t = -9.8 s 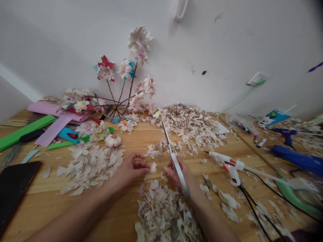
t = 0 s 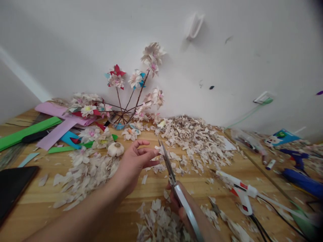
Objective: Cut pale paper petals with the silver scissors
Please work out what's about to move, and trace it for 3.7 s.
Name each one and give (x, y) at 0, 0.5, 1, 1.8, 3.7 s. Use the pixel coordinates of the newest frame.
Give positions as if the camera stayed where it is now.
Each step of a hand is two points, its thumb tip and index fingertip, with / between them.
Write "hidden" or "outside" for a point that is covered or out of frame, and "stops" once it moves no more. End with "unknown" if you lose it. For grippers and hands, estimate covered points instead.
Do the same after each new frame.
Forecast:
silver scissors: (175, 185) (176, 185) (176, 185) (175, 187) (186, 172)
left hand: (159, 149)/(148, 144) (160, 149)/(148, 143) (160, 148)/(148, 140) (157, 149)/(146, 138) (131, 173)/(141, 170)

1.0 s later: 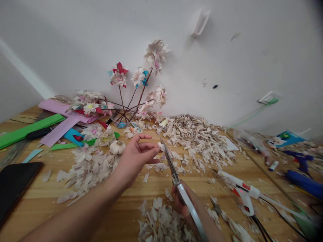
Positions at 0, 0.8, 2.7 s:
silver scissors: (178, 184) (177, 186) (188, 171)
left hand: (163, 147)/(151, 139) (160, 148)/(149, 136) (133, 171)/(143, 168)
right hand: (180, 206)/(171, 197) (179, 208)/(174, 200) (182, 182)/(182, 184)

